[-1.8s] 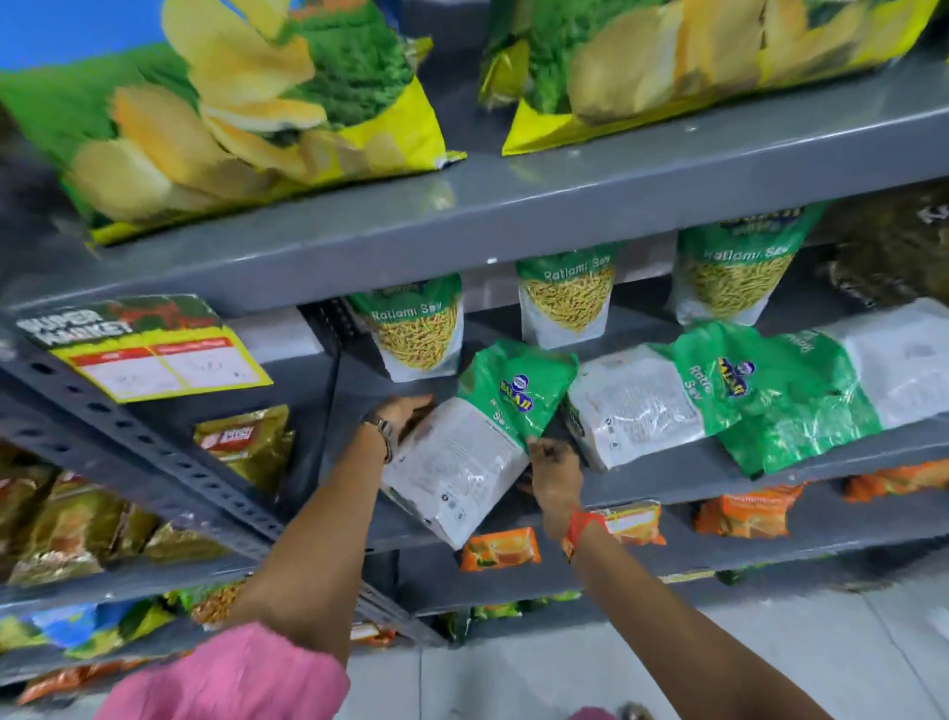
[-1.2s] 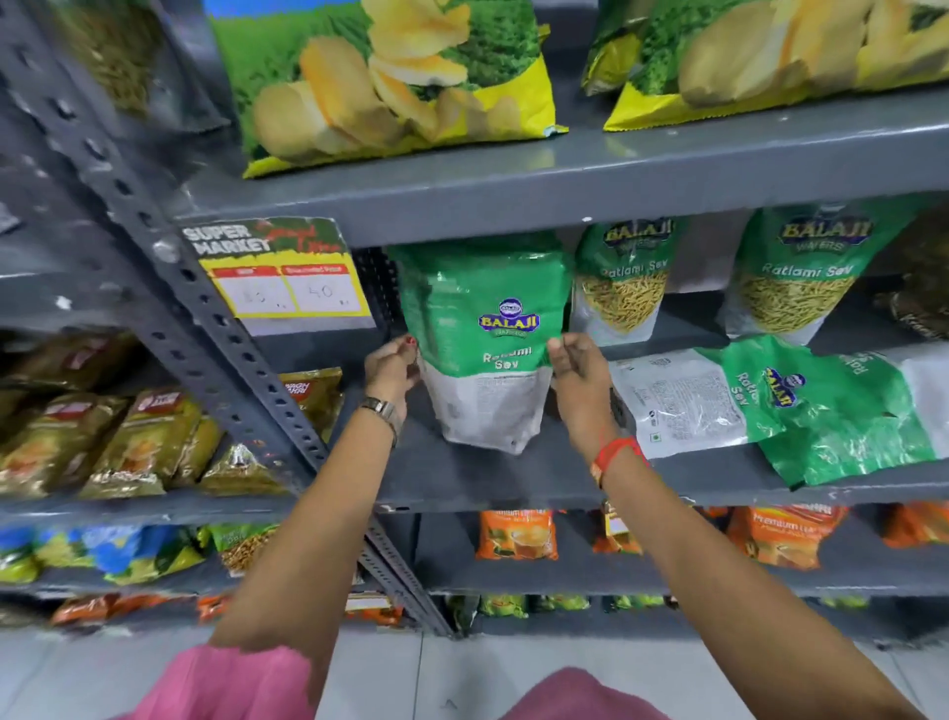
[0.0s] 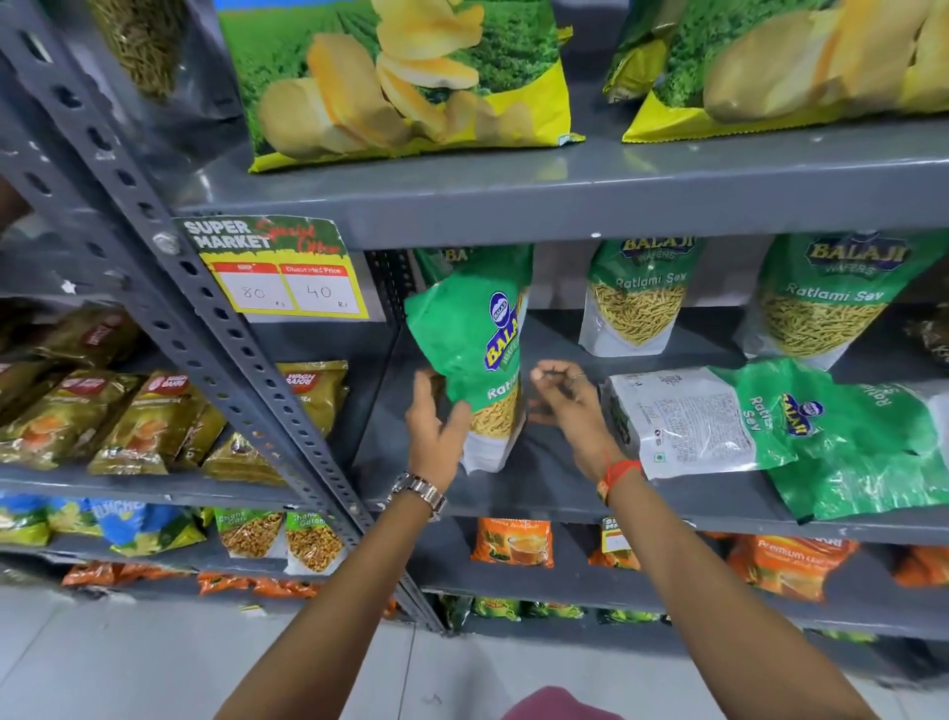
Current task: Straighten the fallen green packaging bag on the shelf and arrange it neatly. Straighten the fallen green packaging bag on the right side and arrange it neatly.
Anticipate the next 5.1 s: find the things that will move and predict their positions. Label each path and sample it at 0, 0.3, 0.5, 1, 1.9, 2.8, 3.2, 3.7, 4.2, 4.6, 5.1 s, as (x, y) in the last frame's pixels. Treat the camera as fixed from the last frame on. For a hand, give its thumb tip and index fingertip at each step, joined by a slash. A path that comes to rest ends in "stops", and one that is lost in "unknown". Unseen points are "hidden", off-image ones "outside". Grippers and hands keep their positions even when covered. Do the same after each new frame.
green Balaji Ratlami Sev pouch: (482, 356) (472, 348) (469, 345) (483, 341) (454, 384) stops
green Balaji Ratlami Sev pouch: (727, 420) (727, 420) (727, 420) (727, 420) (727, 420) (718, 419) (739, 374) (698, 332) (734, 343) (709, 348) (675, 335)
left hand: (467, 400)/(455, 373) (428, 364)/(432, 339) (408, 335)/(423, 328) (428, 347)/(432, 342) (403, 399)/(373, 393) (711, 336)/(687, 358) (649, 332)/(647, 343) (616, 329)/(604, 329) (768, 403)/(694, 347) (715, 393)/(682, 346) (614, 335)/(615, 329)
right hand: (534, 374)/(535, 367) (540, 330)/(532, 319) (539, 330)/(540, 332) (543, 332)/(531, 325) (568, 394)/(566, 379) (767, 444)/(757, 460) (818, 393)/(817, 402) (782, 337)/(778, 341) (767, 394)/(773, 362) (712, 408)/(726, 394) (748, 338)/(734, 332)

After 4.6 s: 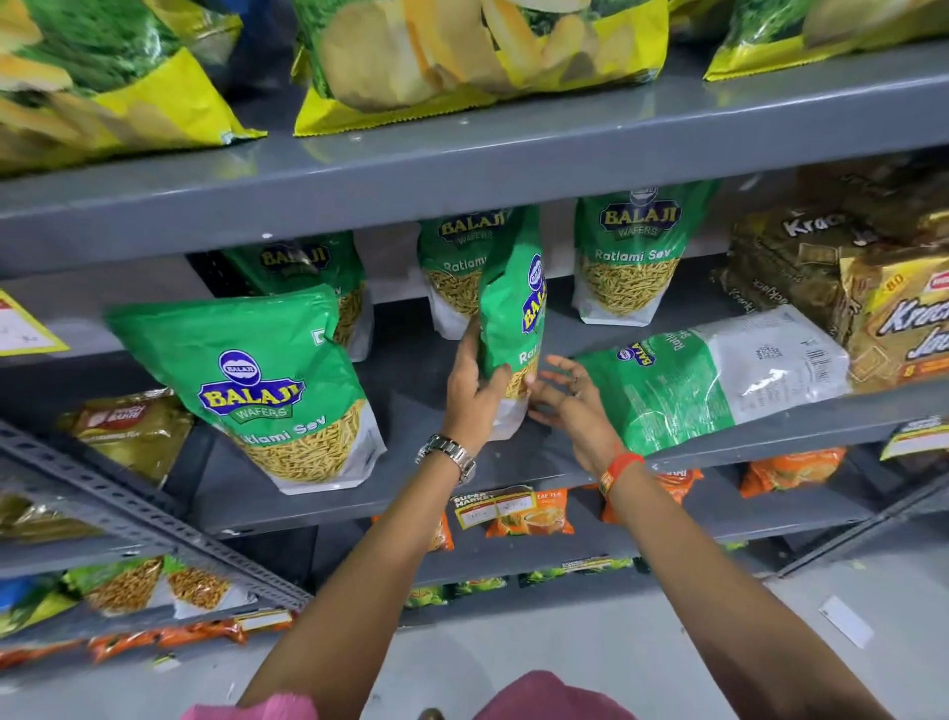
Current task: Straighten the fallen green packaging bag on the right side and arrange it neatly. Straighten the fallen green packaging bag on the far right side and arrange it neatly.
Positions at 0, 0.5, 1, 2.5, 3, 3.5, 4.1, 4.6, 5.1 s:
green Balaji Ratlami Sev pouch: (512, 322) (488, 313) (491, 314) (505, 356) stops
green Balaji Ratlami Sev pouch: (709, 379) (709, 379) (709, 379) (689, 381) (664, 388) (688, 284) (670, 277) (692, 295) (663, 285)
left hand: (513, 365)/(490, 323) (430, 321)/(439, 314) (423, 323)/(437, 326) (719, 431)/(733, 440) (698, 440)/(704, 439) (661, 309)/(657, 322) (638, 285)/(621, 289) (781, 347)/(703, 312) (639, 322)/(648, 309)
right hand: (528, 377)/(544, 361) (556, 306)/(547, 302) (556, 320)/(547, 314) (709, 318)/(684, 315) (688, 298)/(683, 297) (799, 253)/(832, 240) (777, 296)/(762, 290) (735, 363)/(748, 330) (757, 289)/(747, 272)

